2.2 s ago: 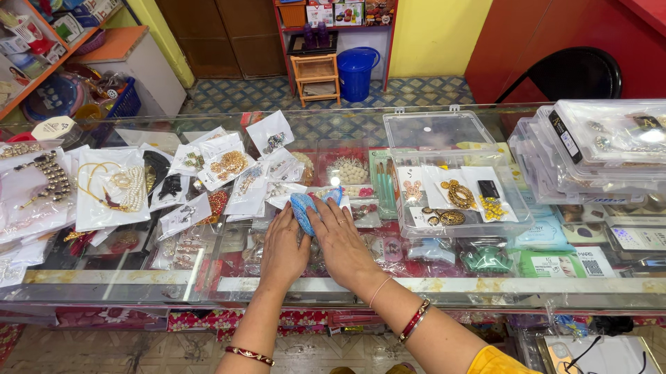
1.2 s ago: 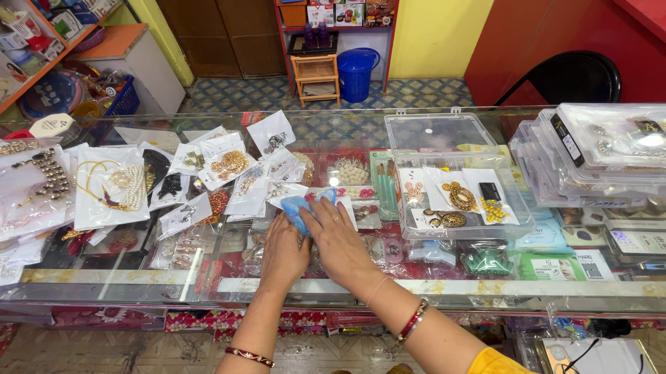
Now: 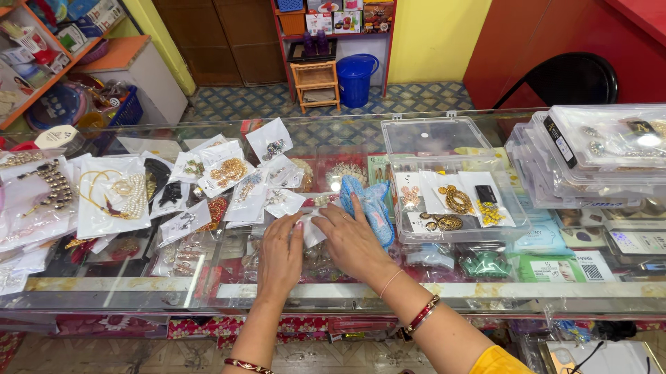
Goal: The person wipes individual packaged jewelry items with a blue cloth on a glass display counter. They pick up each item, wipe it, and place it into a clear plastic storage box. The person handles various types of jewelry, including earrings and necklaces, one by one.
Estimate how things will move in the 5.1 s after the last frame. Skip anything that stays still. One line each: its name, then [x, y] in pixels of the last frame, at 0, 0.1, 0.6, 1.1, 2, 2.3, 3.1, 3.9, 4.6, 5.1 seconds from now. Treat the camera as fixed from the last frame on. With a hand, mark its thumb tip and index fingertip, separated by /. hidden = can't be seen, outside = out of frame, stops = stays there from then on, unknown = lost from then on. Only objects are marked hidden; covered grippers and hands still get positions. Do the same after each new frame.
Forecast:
packet of pastel blue and pink earrings: [314, 229] [309, 223] [336, 192] [357, 183] [397, 181] [419, 183] [434, 187] [433, 191] stops
left hand: [299, 224]/[299, 213] [284, 220]/[294, 210] [329, 224]/[318, 198] [360, 224]/[342, 194] [388, 221]/[381, 225] [392, 207]/[380, 192] [416, 214]/[411, 205] [420, 220]/[413, 208] [412, 209]/[410, 207] [410, 208]/[405, 203]
right hand: [330, 243]/[315, 218] [330, 231]/[314, 213] [354, 188]/[342, 178] [377, 180]/[367, 169] [418, 179]/[407, 170] [438, 179]/[427, 169] [453, 182]/[440, 173] [448, 186]/[436, 180] stops

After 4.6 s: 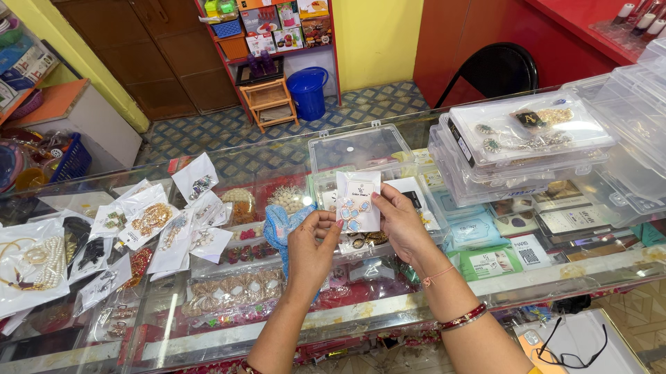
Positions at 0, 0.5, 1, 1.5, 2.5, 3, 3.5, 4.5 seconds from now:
packet of pastel blue and pink earrings: [358, 202] [356, 202] [355, 207] [357, 210] [345, 214] stops
left hand: [341, 224]/[340, 222] [338, 224]/[335, 219] [335, 227]/[331, 215] [340, 235]/[328, 212] [331, 243]/[323, 213] [331, 242]/[334, 220] [331, 241]/[329, 214] [268, 251]/[265, 227]
right hand: [373, 195]/[362, 189] [373, 195]/[361, 189] [369, 204]/[366, 191] [371, 210]/[378, 184] [362, 217]/[360, 198] [364, 215]/[359, 197] [367, 212]/[362, 195] [290, 264]/[272, 235]

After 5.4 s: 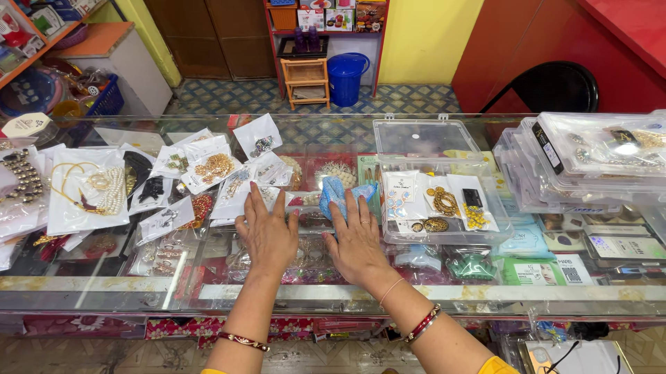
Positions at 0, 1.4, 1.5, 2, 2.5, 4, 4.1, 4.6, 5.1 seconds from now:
blue cloth: [346, 203] [326, 226] [324, 224] [317, 231] [298, 230] [315, 220] [317, 220] [341, 213] [340, 206]
small packet of silver earrings: [266, 199] [309, 236] [307, 233] [297, 218] hidden [295, 215] [296, 214] [305, 209] [309, 208]
left hand: [295, 214]/[280, 192] [311, 234]/[295, 226] [313, 237]/[294, 224] [294, 223]/[285, 207] [288, 221]/[266, 194] [290, 217]/[262, 194] [290, 218]/[262, 194] [290, 219]/[266, 200] [293, 229]/[293, 221]
right hand: [327, 235]/[335, 202] [333, 228]/[322, 201] [333, 228]/[319, 199] [319, 234]/[309, 203] [309, 231]/[288, 204] [324, 230]/[305, 198] [328, 229]/[308, 197] [343, 221]/[334, 192] [354, 205]/[342, 171]

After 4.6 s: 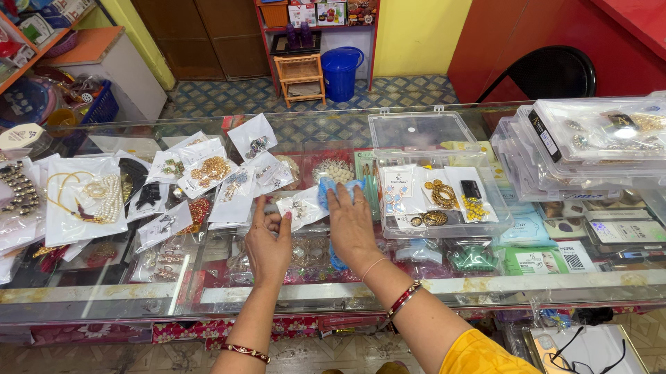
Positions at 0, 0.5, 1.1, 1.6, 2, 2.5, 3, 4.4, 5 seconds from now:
blue cloth: [339, 210] [337, 203] [322, 205] [304, 205] [323, 210] [347, 208] [349, 206] [351, 236] [342, 220]
small packet of silver earrings: [303, 208] [307, 206] [299, 214] [298, 215] [297, 214] [296, 202] [286, 213] [326, 165] [325, 163]
long packet of pale blue earrings: [233, 195] [233, 195] [233, 195] [233, 195] [233, 195] [233, 195] [233, 195] [236, 185] [270, 187]
white packet of small silver jewelry: [271, 173] [271, 173] [271, 173] [271, 173] [271, 173] [271, 173] [271, 173] [269, 171] [288, 166]
left hand: [288, 218]/[263, 200] [291, 228]/[291, 221] [292, 228]/[294, 222] [291, 228]/[291, 221] [290, 229]/[293, 223] [283, 216]/[275, 208] [262, 209]/[260, 197] [257, 202]/[221, 183] [285, 209]/[262, 188]
right hand: [342, 218]/[332, 189] [352, 201]/[338, 167] [333, 225]/[309, 195] [329, 225]/[301, 190] [334, 234]/[314, 199] [355, 229]/[340, 188] [353, 230]/[342, 195] [329, 177]/[328, 166] [322, 216]/[319, 177]

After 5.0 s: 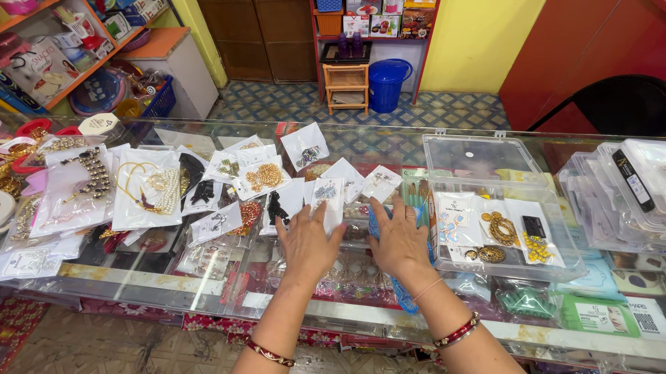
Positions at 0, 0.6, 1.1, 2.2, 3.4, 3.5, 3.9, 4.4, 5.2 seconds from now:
blue cloth: [395, 244] [388, 241] [386, 251] [387, 249] [385, 259] [394, 257] [377, 250] [406, 240] [383, 241]
packet of gold earrings: [261, 178] [265, 182] [299, 183] [366, 242] [359, 242] [365, 239] [356, 242] [377, 232] [370, 252]
long packet of pale blue earrings: [327, 204] [332, 224] stops
left hand: [339, 226]/[318, 202] [259, 194]/[240, 179] [283, 180]/[274, 175] [360, 243]/[351, 220] [357, 243]/[348, 219] [359, 244]/[349, 220] [357, 243]/[347, 219] [358, 247]/[357, 222] [375, 275]/[359, 238]
right hand: [376, 237]/[376, 197] [372, 254]/[377, 217] [401, 243]/[382, 219] [399, 246]/[391, 214] [395, 267]/[382, 229] [403, 258]/[394, 221] [388, 260]/[367, 227] [421, 237]/[418, 205] [390, 250]/[376, 223]

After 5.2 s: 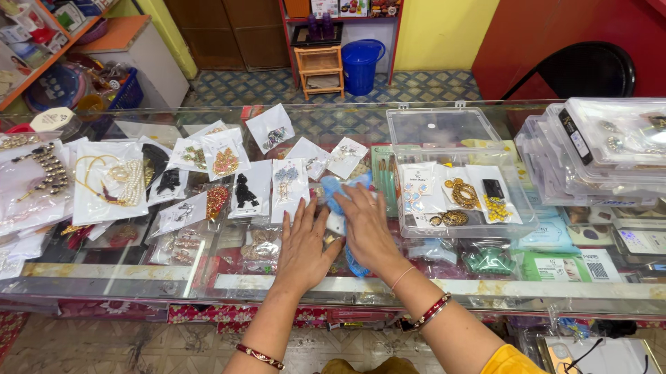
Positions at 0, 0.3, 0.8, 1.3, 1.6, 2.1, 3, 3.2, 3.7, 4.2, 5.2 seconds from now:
blue cloth: [346, 210] [356, 219] [353, 217] [351, 219] [367, 216] [381, 223] stops
packet of gold earrings: [334, 221] [337, 215] [339, 220] [335, 220] [339, 213] [334, 195] [420, 189] [449, 187] [464, 192] [457, 207] [416, 195]
left hand: [340, 243]/[324, 209] [341, 241]/[318, 201] [334, 242]/[330, 223] [329, 241]/[325, 221] [327, 243]/[324, 220] [327, 202]/[324, 188] [408, 155]/[413, 148] [441, 171]/[441, 157] [459, 163]/[454, 164] [448, 176]/[442, 176] [406, 174]/[408, 165]
right hand: [352, 218]/[339, 193] [365, 209]/[353, 186] [368, 215]/[350, 190] [365, 226]/[345, 195] [377, 219]/[366, 188] [348, 212]/[351, 195] [435, 186]/[443, 145] [461, 184]/[463, 155] [488, 170]/[480, 176] [470, 183]/[471, 187] [421, 187]/[418, 168]

